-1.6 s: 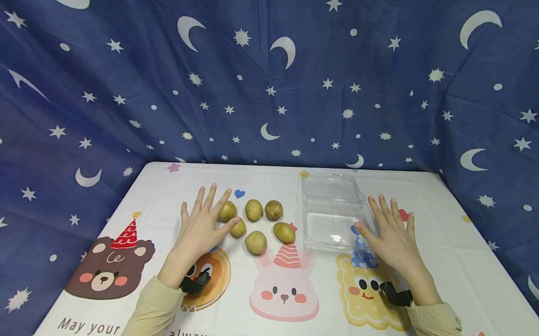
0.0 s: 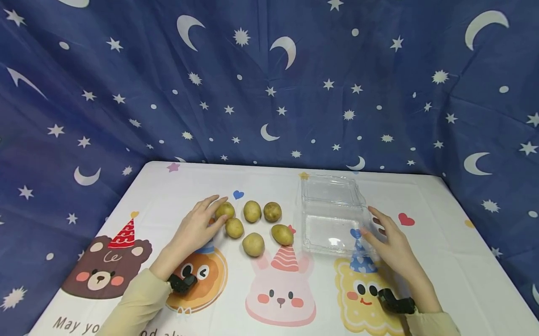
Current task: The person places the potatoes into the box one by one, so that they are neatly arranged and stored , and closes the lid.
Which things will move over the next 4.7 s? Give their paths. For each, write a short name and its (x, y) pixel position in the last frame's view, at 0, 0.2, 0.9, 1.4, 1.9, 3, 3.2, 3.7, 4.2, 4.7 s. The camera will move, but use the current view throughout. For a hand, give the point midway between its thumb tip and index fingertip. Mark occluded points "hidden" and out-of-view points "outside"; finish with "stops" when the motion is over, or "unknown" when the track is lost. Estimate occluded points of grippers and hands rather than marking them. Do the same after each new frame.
small yellow potato: (226, 212) (226, 212) (225, 212) (225, 212) (225, 212) (225, 208) (227, 205) (236, 203) (250, 201) (268, 199)
left hand: (226, 207) (226, 208) (226, 210) (226, 211) (227, 210) (227, 206) (230, 204) (238, 202) (252, 200) (270, 200)

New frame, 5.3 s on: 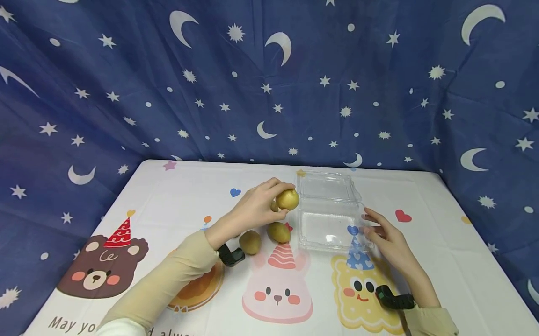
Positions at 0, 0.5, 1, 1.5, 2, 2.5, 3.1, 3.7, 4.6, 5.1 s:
small yellow potato: (287, 199) (307, 201) (329, 207) (343, 212) (350, 218) (349, 219) stops
left hand: (289, 200) (310, 202) (331, 208) (345, 212) (351, 218) (350, 219) (351, 219) (346, 218) stops

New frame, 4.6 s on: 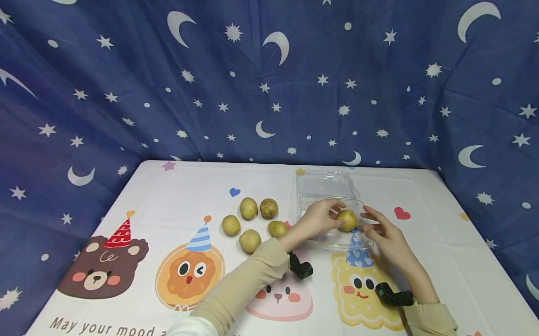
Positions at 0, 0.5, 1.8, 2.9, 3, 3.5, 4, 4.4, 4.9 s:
left hand: (344, 215) (343, 216) (295, 208) (247, 207) (244, 206) (230, 207) (231, 214) (233, 219) (234, 223)

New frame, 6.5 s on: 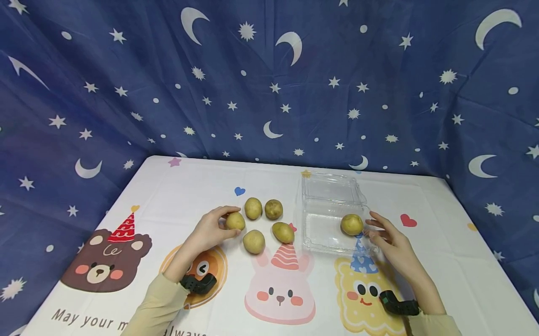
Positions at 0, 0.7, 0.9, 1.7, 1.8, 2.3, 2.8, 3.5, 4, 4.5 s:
small yellow potato: (235, 222) (243, 211) (249, 208) (278, 206) (282, 206) (301, 206) (314, 208) (329, 213) (333, 216) (334, 220)
left hand: (240, 220) (247, 209) (253, 207) (283, 205) (287, 205) (304, 206) (318, 207) (333, 212) (336, 216) (338, 221)

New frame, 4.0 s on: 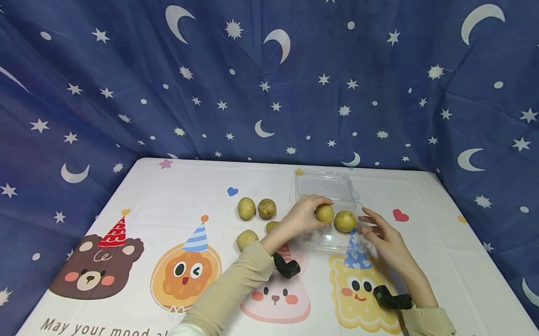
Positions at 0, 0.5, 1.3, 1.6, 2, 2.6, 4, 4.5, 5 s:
left hand: (329, 214) (330, 218) (329, 217) (329, 215) (331, 213) (333, 209) (308, 222) (283, 227) (259, 226)

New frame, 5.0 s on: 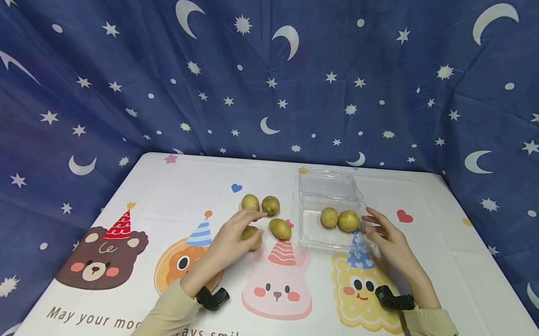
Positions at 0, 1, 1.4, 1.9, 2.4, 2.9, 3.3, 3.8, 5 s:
round yellow potato: (251, 238) (250, 238) (251, 239) (251, 239) (250, 239) (251, 238) (255, 236) (263, 229) (295, 215)
left hand: (263, 223) (256, 234) (255, 237) (254, 237) (254, 238) (255, 237) (258, 235) (266, 229) (298, 216)

